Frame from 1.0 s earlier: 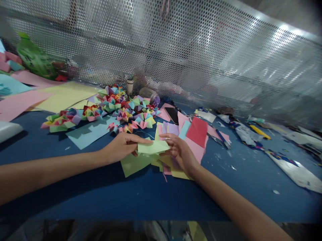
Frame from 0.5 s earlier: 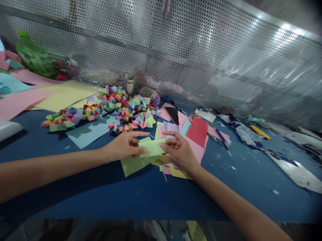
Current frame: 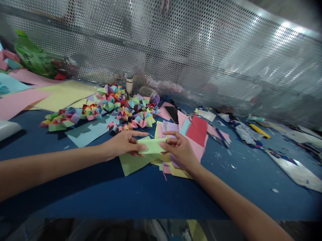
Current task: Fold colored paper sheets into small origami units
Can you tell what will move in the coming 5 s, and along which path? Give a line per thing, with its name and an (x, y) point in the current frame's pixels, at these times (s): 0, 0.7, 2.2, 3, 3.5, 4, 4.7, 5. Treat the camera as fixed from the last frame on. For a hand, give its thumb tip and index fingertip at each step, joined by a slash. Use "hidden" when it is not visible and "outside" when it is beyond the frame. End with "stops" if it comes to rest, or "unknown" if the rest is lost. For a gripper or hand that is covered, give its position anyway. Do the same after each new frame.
small light green origami paper: (152, 146) (147, 154) (149, 154) (150, 155) (151, 148) (151, 148) (154, 140) (152, 138)
left hand: (149, 148)/(149, 134) (151, 152)/(147, 156) (151, 154)/(142, 155) (149, 142)/(143, 151) (151, 147)/(143, 148) (151, 150)/(143, 147) (151, 148)/(152, 142) (150, 147)/(151, 134)
right hand: (161, 143)/(163, 135) (155, 154)/(158, 142) (154, 158)/(156, 141) (153, 159)/(157, 146) (162, 146)/(161, 134) (156, 152)/(163, 146) (158, 144)/(165, 142) (161, 146)/(155, 138)

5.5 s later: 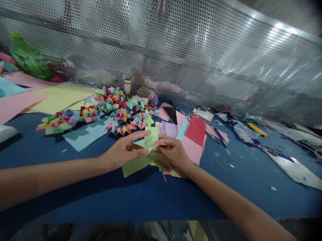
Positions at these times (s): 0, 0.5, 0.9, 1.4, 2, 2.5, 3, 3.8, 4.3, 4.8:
small light green origami paper: (151, 141) (148, 146) (152, 146) (153, 148) (151, 145) (150, 145) (150, 144) (150, 152) (155, 148) (152, 145)
left hand: (149, 150)/(150, 133) (146, 143)/(143, 134) (148, 150)/(147, 146) (148, 152)/(149, 144) (148, 150)/(148, 143) (147, 149)/(145, 142) (148, 150)/(145, 143) (150, 157)/(144, 154) (149, 149)/(149, 147) (148, 146)/(146, 146)
right hand: (153, 148)/(152, 149) (151, 155)/(153, 156) (154, 146)/(158, 145) (153, 149)/(158, 147) (156, 146)/(160, 137) (156, 145)/(161, 137) (153, 153)/(161, 148) (154, 151)/(158, 150) (162, 137)/(161, 137) (161, 139)/(160, 142)

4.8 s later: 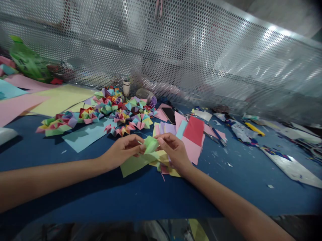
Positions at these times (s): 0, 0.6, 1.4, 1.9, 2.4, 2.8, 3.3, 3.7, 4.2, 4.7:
small light green origami paper: (150, 145) (148, 141) (146, 149) (148, 151) (148, 151) (148, 153) (145, 155) (144, 157) stops
left hand: (146, 146)/(145, 146) (141, 135)/(138, 138) (144, 148)/(146, 137) (146, 148)/(144, 147) (147, 153)/(145, 143) (147, 152)/(145, 144) (147, 147)/(149, 144) (147, 147)/(146, 146) (146, 144)/(145, 149) (146, 143)/(140, 151)
right hand: (159, 139)/(158, 142) (155, 144)/(163, 140) (148, 154)/(158, 147) (148, 159)/(150, 147) (155, 143)/(155, 144) (157, 142)/(158, 135) (156, 150)/(150, 148) (154, 153)/(151, 145) (150, 150)/(150, 142) (150, 151)/(150, 143)

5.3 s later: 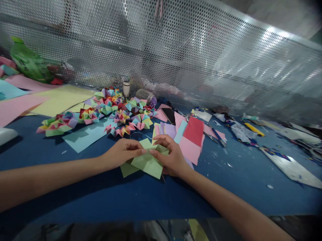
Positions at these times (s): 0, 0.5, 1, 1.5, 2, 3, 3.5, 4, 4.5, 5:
small light green origami paper: (149, 160) (149, 162) (151, 158) (151, 156) (149, 156) (147, 157) (145, 157) (145, 163) (146, 167) (146, 163)
left hand: (147, 152)/(142, 158) (148, 153)/(145, 158) (149, 154)/(143, 157) (149, 151)/(143, 152) (148, 151)/(143, 152) (149, 152)/(142, 151) (148, 151)/(139, 143) (147, 162)/(139, 150) (147, 167)/(137, 155) (147, 160)/(135, 151)
right hand: (151, 151)/(153, 140) (152, 148)/(155, 139) (156, 143)/(156, 136) (158, 143)/(160, 144) (154, 146)/(158, 142) (150, 148)/(153, 143) (154, 148)/(155, 141) (151, 152)/(154, 149) (150, 152)/(154, 152) (152, 148)/(154, 146)

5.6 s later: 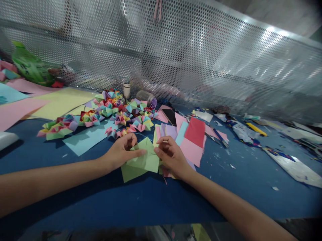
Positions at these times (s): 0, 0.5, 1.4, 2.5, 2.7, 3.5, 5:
left hand: (147, 152)/(132, 146) (148, 150)/(133, 145) (146, 149)/(147, 149) (146, 150)/(148, 143) (146, 150)/(148, 143) (146, 150)/(150, 146) (147, 153)/(149, 150)
right hand: (155, 148)/(157, 145) (156, 148)/(157, 144) (157, 149)/(158, 144) (155, 165)/(151, 164) (154, 163)/(151, 164) (151, 156)/(159, 150) (156, 150)/(163, 144)

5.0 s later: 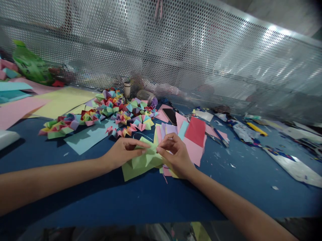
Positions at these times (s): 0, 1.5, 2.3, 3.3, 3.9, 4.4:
small light green origami paper: (147, 153) (149, 145) stops
left hand: (147, 152)/(149, 149) (146, 153)/(151, 139) (146, 157)/(151, 141) (148, 158)/(152, 141) (148, 158)/(153, 142) (148, 158)/(153, 144)
right hand: (157, 149)/(164, 143) (162, 151)/(156, 147) (157, 159)/(154, 157) (152, 153)/(160, 151) (151, 152)/(164, 147) (151, 154)/(165, 149)

